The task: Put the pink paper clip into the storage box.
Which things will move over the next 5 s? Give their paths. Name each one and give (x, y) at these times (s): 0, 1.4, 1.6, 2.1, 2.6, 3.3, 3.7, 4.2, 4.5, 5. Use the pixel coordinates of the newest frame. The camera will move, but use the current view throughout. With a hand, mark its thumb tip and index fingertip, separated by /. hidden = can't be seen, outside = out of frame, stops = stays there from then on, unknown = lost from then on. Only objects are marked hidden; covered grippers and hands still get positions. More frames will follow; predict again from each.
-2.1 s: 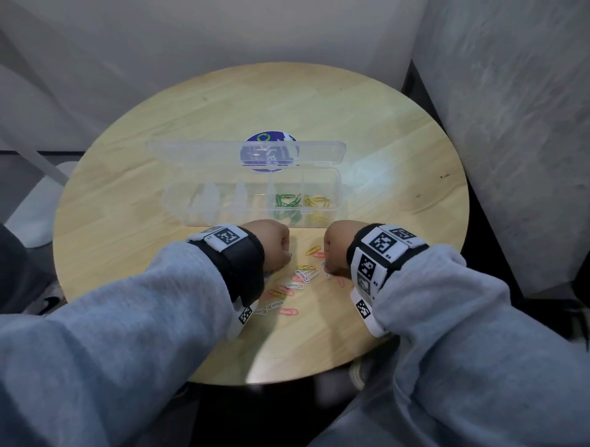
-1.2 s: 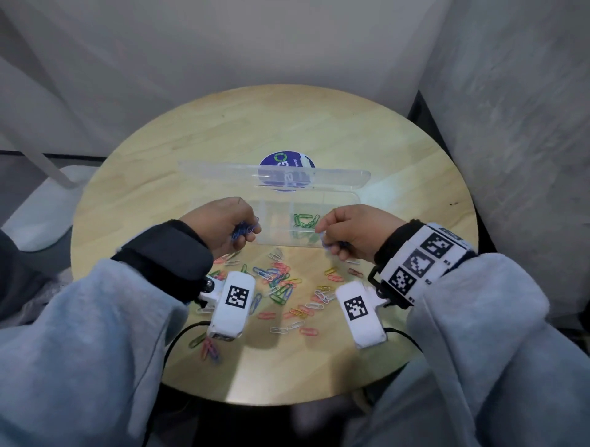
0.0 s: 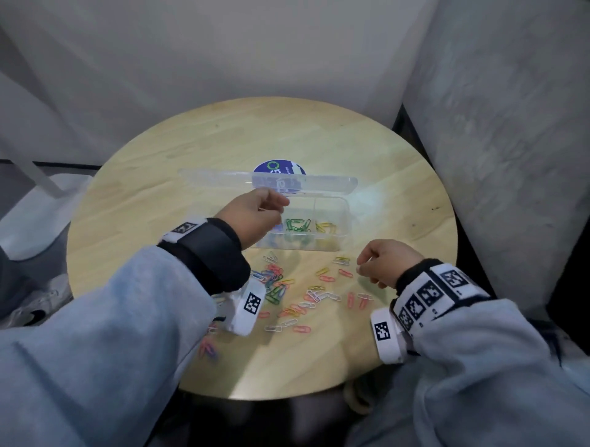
bunch of pink paper clips: hidden hidden hidden (364, 259) hidden hidden hidden (345, 273) hidden hidden
left hand: (279, 214)/(291, 205) (306, 296)/(307, 297) (299, 283)/(300, 285) (285, 252)/(296, 253) (311, 331)/(308, 325) (275, 265)/(271, 258) (260, 271)/(273, 273) (264, 311)/(265, 308) (265, 313)/(261, 312) (261, 275)/(258, 270)
right hand: (359, 267)/(359, 267) (352, 283)/(346, 279) (350, 288)/(347, 288) (364, 250)/(357, 249) (352, 269)/(357, 267) (339, 280)/(342, 272) (343, 272)/(348, 274) (340, 269)/(336, 274) (339, 271)/(341, 271) (327, 278)/(331, 282)

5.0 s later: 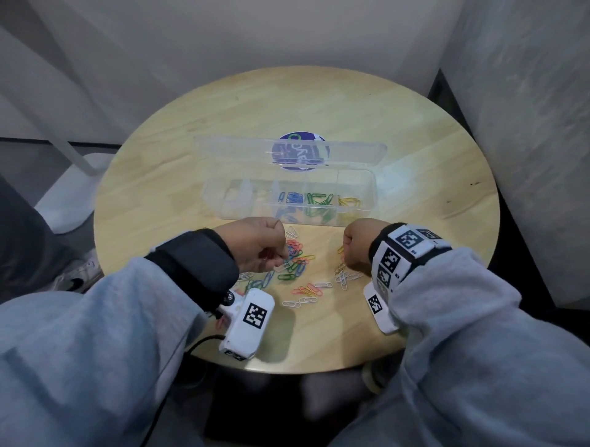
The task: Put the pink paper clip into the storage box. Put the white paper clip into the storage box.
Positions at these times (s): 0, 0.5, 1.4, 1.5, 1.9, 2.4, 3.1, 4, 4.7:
bunch of pink paper clips: hidden hidden (350, 235) (350, 229) (353, 227) (352, 225) (326, 212) (262, 199) (262, 199)
left hand: (279, 249)/(275, 242) (298, 287)/(298, 284) (297, 245)/(302, 250) (313, 254)/(307, 257) (318, 288)/(310, 283) (331, 298)/(323, 288) (266, 219)/(256, 219) (260, 170)/(263, 162) (294, 303)/(292, 289)
right hand: (349, 255)/(353, 260) (351, 248)/(357, 246) (355, 232)/(340, 225) (358, 232)/(340, 222) (357, 229)/(344, 218) (353, 228)/(342, 224) (335, 220)/(314, 209) (352, 230)/(337, 218) (385, 269)/(385, 273)

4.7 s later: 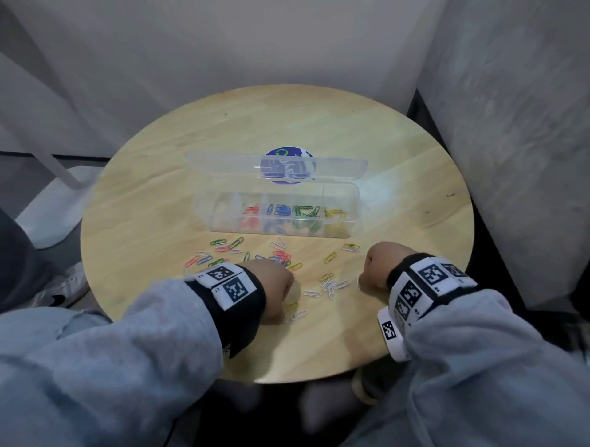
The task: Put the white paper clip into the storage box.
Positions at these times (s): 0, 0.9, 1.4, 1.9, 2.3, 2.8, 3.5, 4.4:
bunch of white paper clips: (332, 287) (332, 287) (332, 287) (332, 287) (332, 287) (327, 293) (323, 295) (411, 210)
left hand: (283, 313)/(281, 299) (295, 307)/(298, 296) (296, 290)/(291, 291) (309, 280)/(312, 267) (317, 299)/(312, 287) (303, 300)/(301, 298) (282, 244)/(275, 239) (340, 248)/(348, 237)
right hand: (370, 278)/(370, 281) (349, 285)/(347, 288) (350, 283)/(346, 288) (350, 250)/(342, 251) (343, 271)/(339, 267) (329, 292)/(326, 275) (331, 287)/(328, 285) (401, 208)/(394, 199)

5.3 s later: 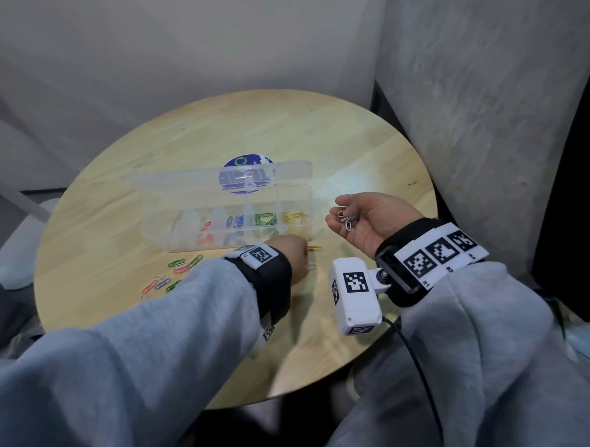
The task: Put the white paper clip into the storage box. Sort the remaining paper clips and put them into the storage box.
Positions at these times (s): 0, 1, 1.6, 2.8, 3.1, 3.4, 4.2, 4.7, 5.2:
bunch of white paper clips: (347, 219) (204, 203) hidden (177, 225) stops
small bunch of green paper clips: hidden hidden hidden hidden hidden hidden hidden (211, 286) (222, 266)
left hand: (304, 261)/(302, 260) (151, 212)/(134, 217) (152, 212)/(160, 189) (174, 289)/(177, 282) (165, 299)/(164, 297) (149, 281)/(132, 279) (140, 239)/(135, 246) (156, 262)/(168, 257) (175, 269)/(176, 265)
right hand: (345, 211)/(338, 200) (205, 212)/(177, 200) (183, 212)/(170, 199) (203, 269)/(189, 259) (205, 266)/(206, 267) (217, 262)/(205, 266) (217, 274)/(203, 269) (212, 291)/(208, 285) (230, 266)/(221, 266)

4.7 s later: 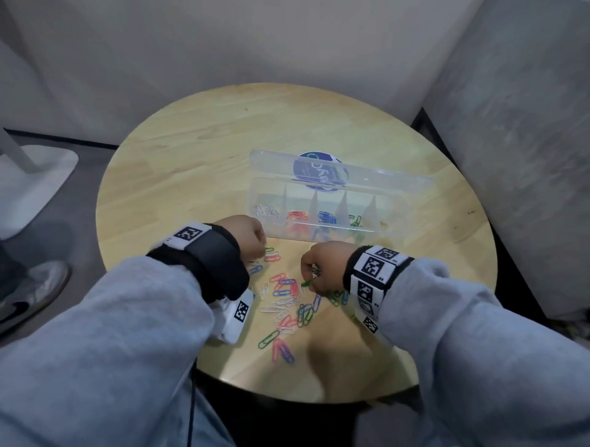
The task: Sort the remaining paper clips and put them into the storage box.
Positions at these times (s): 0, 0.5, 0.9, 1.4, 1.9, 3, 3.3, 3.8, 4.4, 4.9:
bunch of green paper clips: hidden hidden hidden (259, 242) (259, 233) (371, 224) stops
small bunch of green paper clips: (309, 280) (331, 263) (344, 269) (348, 263) (365, 235) hidden hidden hidden hidden hidden
small bunch of yellow paper clips: hidden hidden hidden hidden hidden hidden hidden hidden (360, 279) (333, 268)
left hand: (259, 247)/(264, 244) (265, 257)/(259, 252) (261, 269)/(257, 268) (266, 237)/(267, 235) (271, 224)/(275, 223) (383, 206)/(389, 198) (371, 208)/(385, 208) (361, 307)/(352, 301) (351, 283)/(354, 285) (335, 254)/(352, 258)
right hand: (308, 286)/(307, 279) (333, 263)/(337, 262) (348, 269)/(342, 260) (347, 250)/(335, 254) (373, 242)/(353, 227) (404, 264)/(394, 251) (408, 268)/(396, 265) (399, 290)/(398, 294) (384, 276)/(387, 278) (380, 284)/(372, 283)

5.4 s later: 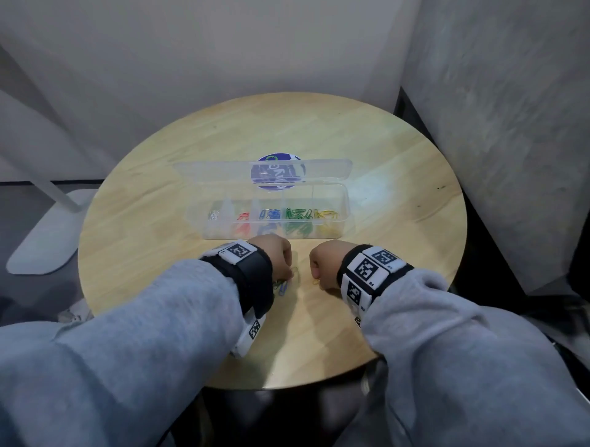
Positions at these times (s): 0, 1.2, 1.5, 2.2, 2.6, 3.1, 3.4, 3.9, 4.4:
small bunch of yellow paper clips: hidden (188, 233) (184, 237) (233, 256) (277, 252) hidden hidden hidden hidden
bunch of yellow paper clips: hidden (324, 266) (320, 268) (303, 273) (293, 276) (326, 207) (326, 198) (319, 213) hidden
left hand: (290, 271)/(289, 266) (190, 222)/(208, 222) (189, 218)/(206, 221) (239, 220)/(256, 239) (278, 208)/(292, 225) (163, 228)/(157, 235) (168, 266)/(180, 257) (196, 263)/(198, 259) (197, 246)/(188, 247)
right hand: (326, 278)/(323, 275) (317, 258)/(309, 260) (299, 256)/(306, 258) (310, 289)/(314, 290) (292, 274)/(275, 266) (332, 219)/(308, 201) (326, 204)/(324, 186) (328, 197)/(311, 185) (301, 204)/(297, 197)

